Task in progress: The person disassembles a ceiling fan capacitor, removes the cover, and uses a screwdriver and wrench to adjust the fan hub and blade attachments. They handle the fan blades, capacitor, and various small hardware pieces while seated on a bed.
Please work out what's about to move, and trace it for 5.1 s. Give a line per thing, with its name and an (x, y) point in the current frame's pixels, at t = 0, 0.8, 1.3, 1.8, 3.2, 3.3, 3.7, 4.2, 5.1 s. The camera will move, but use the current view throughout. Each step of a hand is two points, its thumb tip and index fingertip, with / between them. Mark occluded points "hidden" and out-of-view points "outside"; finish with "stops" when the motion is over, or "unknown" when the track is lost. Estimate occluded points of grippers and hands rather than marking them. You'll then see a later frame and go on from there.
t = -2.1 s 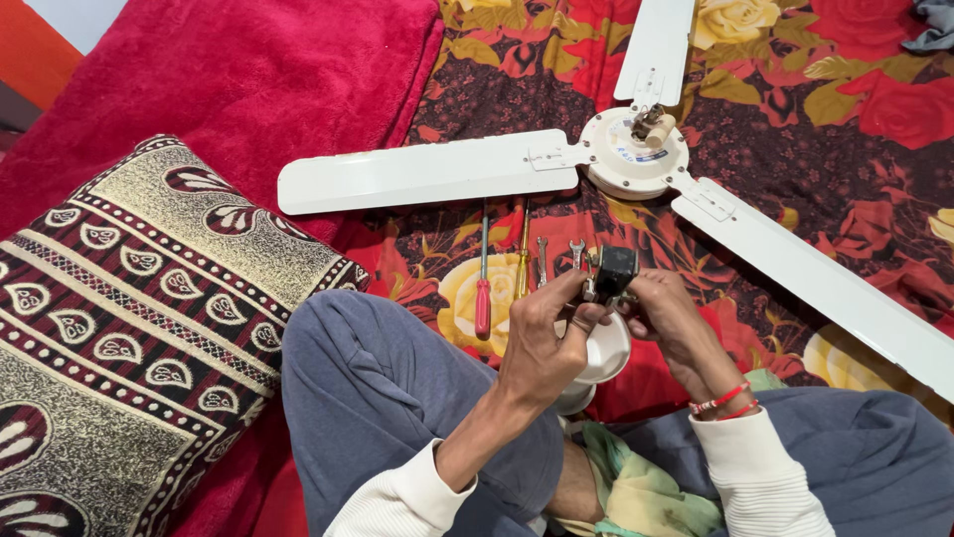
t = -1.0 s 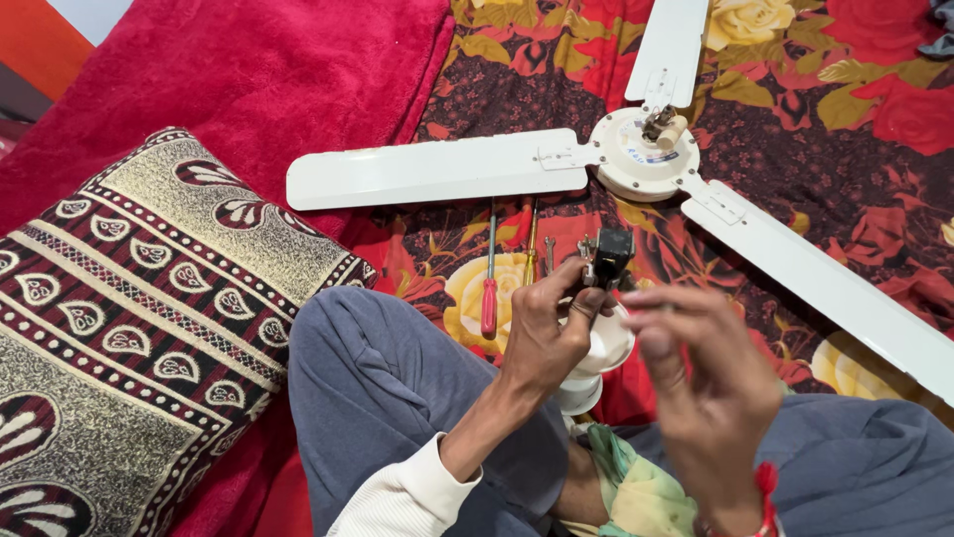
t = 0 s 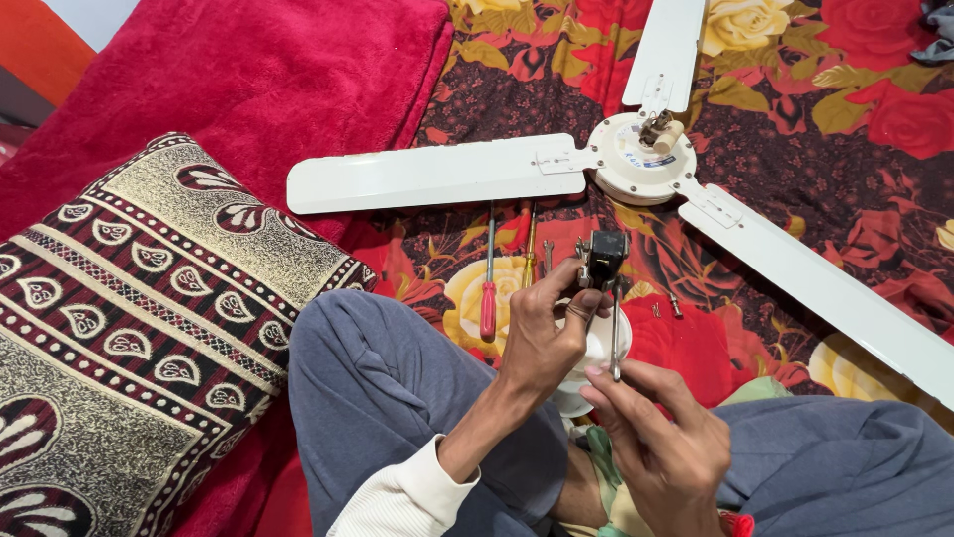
black rubber shackle with metal plates: (605, 254) (610, 264) (618, 277) (608, 267) (615, 273) stops
open-ended steel wrench: (616, 334) (617, 347) (619, 347) (621, 320) (671, 305) (669, 301) (670, 300) (662, 304) (677, 303)
left hand: (593, 287)/(601, 278) (618, 301)/(616, 278) (621, 312)/(618, 284) (617, 303)/(618, 283) (622, 313)/(620, 296) stops
right hand: (590, 393)/(597, 367) (624, 406)/(591, 401) (618, 372)/(624, 359) (619, 342)/(610, 335) (639, 307)/(626, 299) (640, 304)/(626, 301) (640, 304)/(632, 298) (641, 322)/(646, 276) (643, 306)/(638, 283)

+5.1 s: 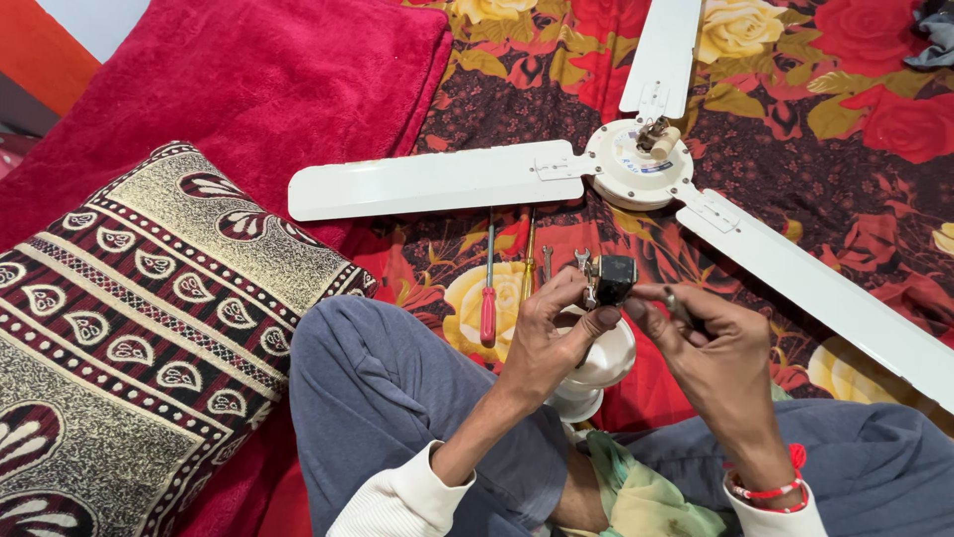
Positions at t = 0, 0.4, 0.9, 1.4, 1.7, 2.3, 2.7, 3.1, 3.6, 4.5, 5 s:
open-ended steel wrench: (675, 306) (670, 304) (667, 311) (673, 313) (673, 312) (674, 317) (679, 312) (682, 312) (668, 314) (654, 327) (651, 358)
right hand: (642, 310)/(637, 286) (645, 304)/(638, 287) (642, 314)/(634, 295) (643, 310)/(635, 291) (640, 307)/(633, 291) (637, 309)/(633, 290) (639, 306)/(636, 290) (644, 309)/(639, 297) (649, 318)/(637, 298) (665, 324)/(639, 294) (640, 327)/(644, 315)

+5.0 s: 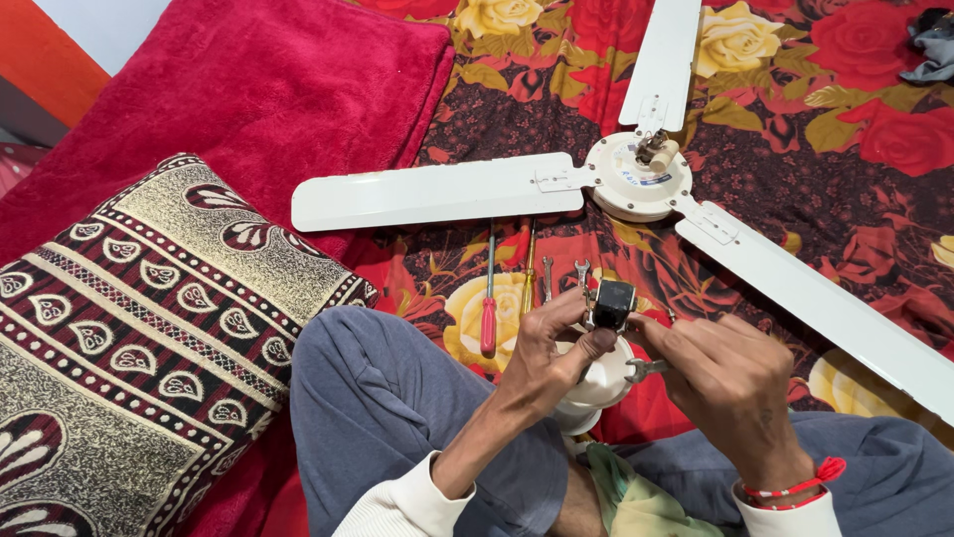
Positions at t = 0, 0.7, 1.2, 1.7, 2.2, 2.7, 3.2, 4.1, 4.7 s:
black rubber shackle with metal plates: (613, 301) (613, 298) (615, 299) (613, 297) (614, 298) (607, 292) (595, 284) (608, 287) (605, 288)
open-ended steel wrench: (651, 367) (659, 363) (663, 362) (664, 356) (659, 358) (714, 324) (660, 305) hidden hidden
left hand: (614, 335)/(617, 322) (612, 333)/(608, 329) (613, 335)/(610, 331) (612, 334)/(609, 330) (614, 334)/(607, 333) (616, 326)/(612, 321) (607, 314)/(604, 316) (612, 323)/(613, 315) (612, 324)/(614, 311)
right hand: (640, 337)/(645, 325) (667, 353)/(642, 314) (669, 350)/(642, 315) (671, 351)/(647, 310) (664, 357)/(640, 310) (696, 324)/(711, 273) (664, 328)/(657, 298) (636, 316)/(635, 297) (629, 326)/(628, 302)

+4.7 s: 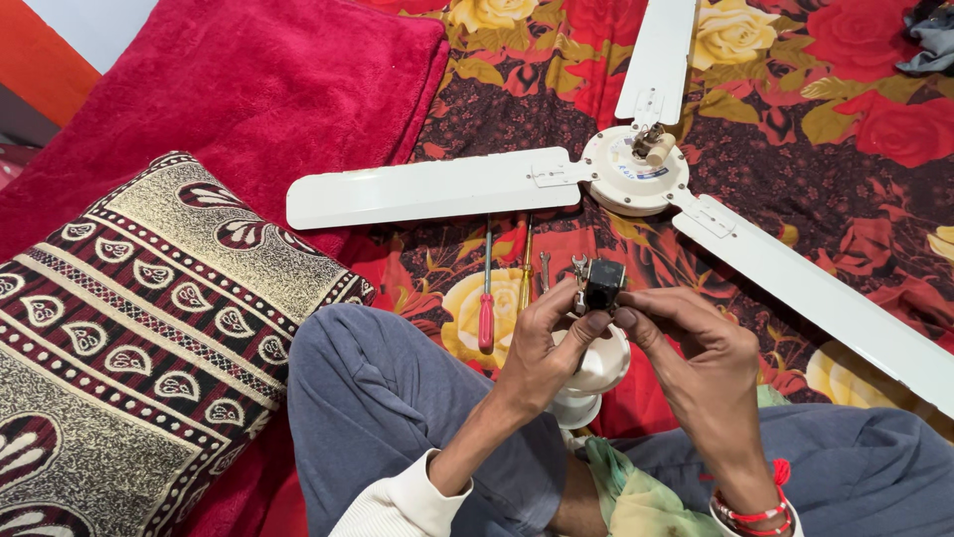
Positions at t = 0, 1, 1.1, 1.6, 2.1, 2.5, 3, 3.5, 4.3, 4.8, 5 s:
small hex nut: (616, 303) (620, 303) (620, 304) (622, 305) (658, 295) (708, 303) hidden hidden hidden hidden hidden
left hand: (609, 317)/(611, 305) (612, 317)/(613, 304) (611, 319)/(615, 301) (610, 317)/(614, 301) (609, 315)/(611, 304) (611, 314)/(606, 313) (609, 314)/(603, 315) (612, 316)/(606, 308) (610, 322)/(606, 305) (605, 326)/(590, 311) (608, 328)/(586, 297)
right hand: (626, 320)/(625, 295) (630, 319)/(626, 293) (632, 320)/(628, 294) (634, 321)/(629, 294) (667, 307)/(670, 284) (710, 312)/(716, 298) (673, 360)/(668, 346) (657, 324)/(651, 303) (628, 325)/(624, 302) (634, 336)/(628, 309) (641, 343)/(632, 310)

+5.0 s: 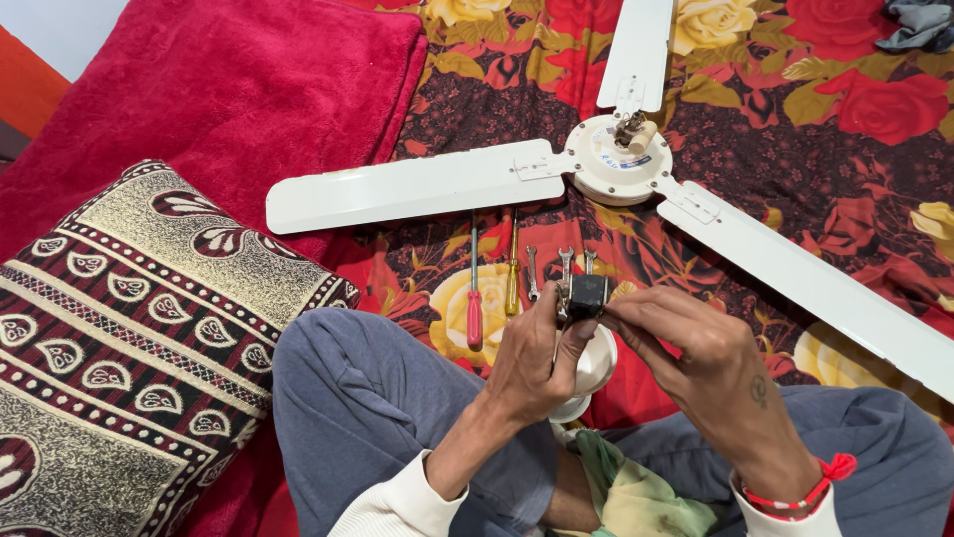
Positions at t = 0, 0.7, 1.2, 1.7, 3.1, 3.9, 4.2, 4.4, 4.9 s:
black rubber shackle with metal plates: (586, 294) (589, 289) (577, 281) (583, 282) (578, 273) (584, 279) (597, 272) (596, 273) (608, 274)
downrod with white canopy cups: (587, 364) (587, 362) (584, 361) (585, 360) (575, 351) (579, 352) stops
square metal washer: hidden hidden hidden (647, 308) hidden (647, 366) stops
left hand: (591, 321)/(569, 291) (593, 322)/(573, 298) (585, 314)/(581, 298) (590, 315)/(586, 303) (580, 306)/(579, 298) (585, 307)/(580, 294) (590, 309)/(579, 270) (583, 310)/(576, 274) (580, 306)/(576, 278)
right hand: (623, 335)/(613, 303) (624, 334)/(617, 304) (688, 324)/(693, 304) (659, 328)/(658, 302) (645, 373)/(647, 351) (597, 296)/(595, 252) (612, 285)/(609, 244) (613, 291)/(610, 247) (629, 294)/(626, 253)

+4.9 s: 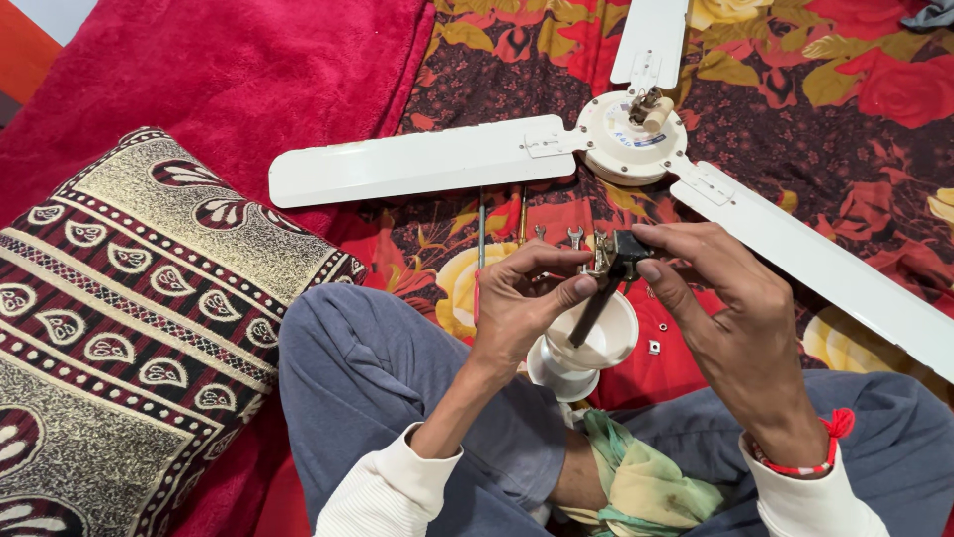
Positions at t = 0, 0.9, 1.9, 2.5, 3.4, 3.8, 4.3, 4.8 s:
black rubber shackle with metal plates: (623, 251) (609, 253) (711, 245) (698, 279) (704, 276) (719, 279) (743, 284) (743, 284)
downrod with white canopy cups: (589, 327) (582, 326) (579, 345) stops
long steel bolt: (592, 272) (579, 277) (510, 258) (588, 309) (712, 390) (695, 360) (691, 327) (709, 318)
left hand: (590, 285)/(587, 256) (564, 269)/(576, 257) (489, 245)/(509, 240) (527, 250)/(545, 233) (708, 397)/(721, 381) (688, 349)/(689, 339) (689, 319)/(696, 315) (716, 326)/(707, 305)
right hand: (644, 271)/(641, 229) (628, 274)/(628, 236) (739, 241)/(721, 222) (718, 268)/(706, 262) (715, 262)/(712, 253) (747, 296)/(750, 282) (727, 357)/(738, 338) (739, 343)/(747, 324)

